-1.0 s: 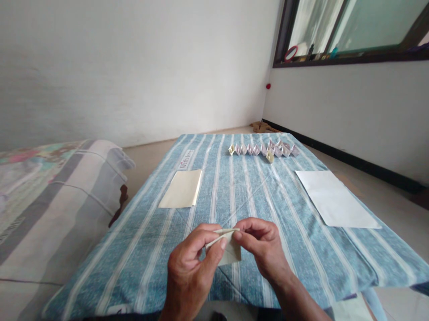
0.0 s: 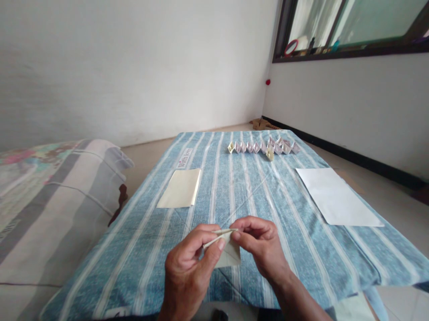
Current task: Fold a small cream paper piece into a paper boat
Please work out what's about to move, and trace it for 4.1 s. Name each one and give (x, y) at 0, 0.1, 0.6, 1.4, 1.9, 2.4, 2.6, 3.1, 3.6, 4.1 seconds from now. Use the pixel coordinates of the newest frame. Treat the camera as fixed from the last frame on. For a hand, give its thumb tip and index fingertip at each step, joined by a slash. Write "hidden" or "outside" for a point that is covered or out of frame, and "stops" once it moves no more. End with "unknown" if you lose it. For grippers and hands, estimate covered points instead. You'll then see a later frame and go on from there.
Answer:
small folded cream paper: (227, 248) (227, 248) (226, 247) (223, 247) (220, 252) (218, 254) (218, 255) (216, 256) (216, 251) (220, 243)
left hand: (221, 242)/(223, 248) (221, 241)/(223, 247) (220, 242)/(222, 247) (221, 234)/(212, 221) (223, 240)/(218, 250) (220, 240)/(218, 249) (219, 239)/(217, 248) (220, 239)/(217, 249) (213, 237)/(219, 244) (215, 248)/(218, 250)
right hand: (232, 235)/(232, 233) (231, 235)/(232, 233) (232, 234)/(234, 232) (234, 232)/(237, 233) (233, 235)/(236, 238) (230, 236)/(234, 239) (230, 237)/(233, 240) (229, 235)/(232, 242) (226, 235)/(232, 243) (232, 230)/(235, 238)

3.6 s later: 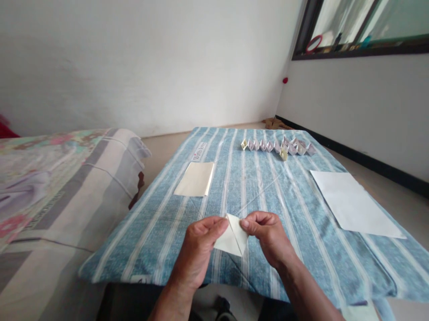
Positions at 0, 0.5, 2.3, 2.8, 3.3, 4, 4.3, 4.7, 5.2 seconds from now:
left hand: (230, 221)/(233, 229) (230, 231)/(232, 234) (231, 233)/(232, 242) (234, 239)/(233, 243) (234, 232)/(231, 240) (234, 230)/(235, 233) (239, 228)/(238, 232) (239, 226)/(241, 232) (237, 225)/(236, 231)

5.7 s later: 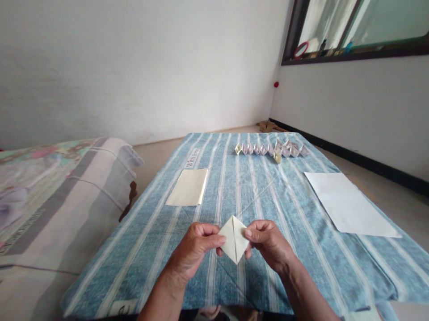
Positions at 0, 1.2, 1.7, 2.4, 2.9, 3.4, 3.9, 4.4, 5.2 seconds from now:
small folded cream paper: (234, 240) (230, 245) (222, 246) (224, 229) (227, 225) (231, 227) (240, 211) (244, 194) (240, 198)
left hand: (227, 239)/(225, 249) (234, 238)/(237, 241) (226, 235)/(229, 238) (221, 222)/(223, 222) (223, 229)/(226, 214) (219, 235)/(225, 232) (231, 217)/(235, 213) (236, 195)/(240, 194) (235, 204)/(239, 198)
right hand: (245, 231)/(247, 241) (242, 236)/(244, 247) (245, 231)/(246, 242) (229, 234)/(232, 245) (241, 232)/(239, 242) (247, 231)/(246, 216) (249, 216)/(248, 212) (255, 201)/(248, 193) (247, 203)/(241, 198)

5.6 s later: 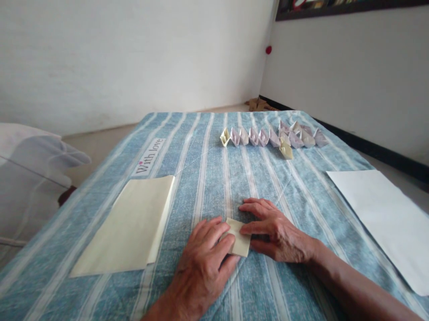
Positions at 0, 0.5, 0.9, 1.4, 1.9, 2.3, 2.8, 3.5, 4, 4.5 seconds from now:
small folded cream paper: (237, 237) (235, 234) (233, 229) stops
left hand: (233, 249)/(237, 245) (232, 245)/(237, 243) (230, 238)/(235, 241) (227, 233)/(234, 238) (226, 232)/(232, 238) (224, 232)/(231, 231) (222, 232)/(228, 227) (222, 231)/(230, 229) (223, 230)/(234, 230) (224, 232)/(233, 233)
right hand: (248, 244)/(240, 239) (243, 241)/(235, 240) (240, 236)/(235, 235) (243, 228)/(243, 233) (243, 225)/(247, 232) stops

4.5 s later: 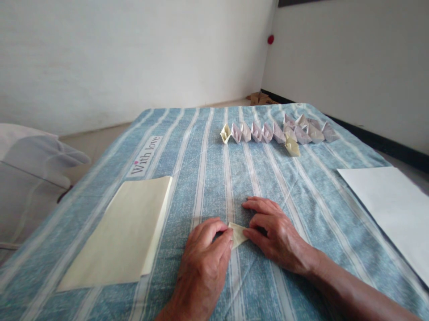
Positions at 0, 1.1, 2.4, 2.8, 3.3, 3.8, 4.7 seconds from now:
right hand: (247, 229)/(253, 239) (253, 218)/(258, 226) (243, 236)/(246, 229) (246, 235)/(246, 229) (260, 229)/(255, 225) (252, 247)/(238, 249) (246, 279)/(250, 280)

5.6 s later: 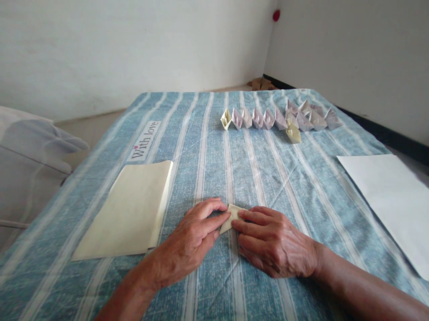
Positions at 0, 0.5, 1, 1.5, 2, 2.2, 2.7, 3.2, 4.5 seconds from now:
left hand: (215, 228)/(237, 218) (225, 224)/(235, 216) (225, 224)/(235, 218) (224, 225)/(235, 217) (222, 223)/(234, 216) (222, 223)/(233, 215) (226, 237)/(234, 231) (221, 248)/(232, 227) (226, 254)/(232, 230)
right hand: (240, 255)/(247, 253) (240, 250)/(247, 252) (236, 257)/(239, 251) (244, 243)/(249, 251) (239, 253)/(241, 255) (238, 250)/(242, 255) (237, 251)/(243, 256) (236, 252)/(242, 254) (261, 217)/(259, 222)

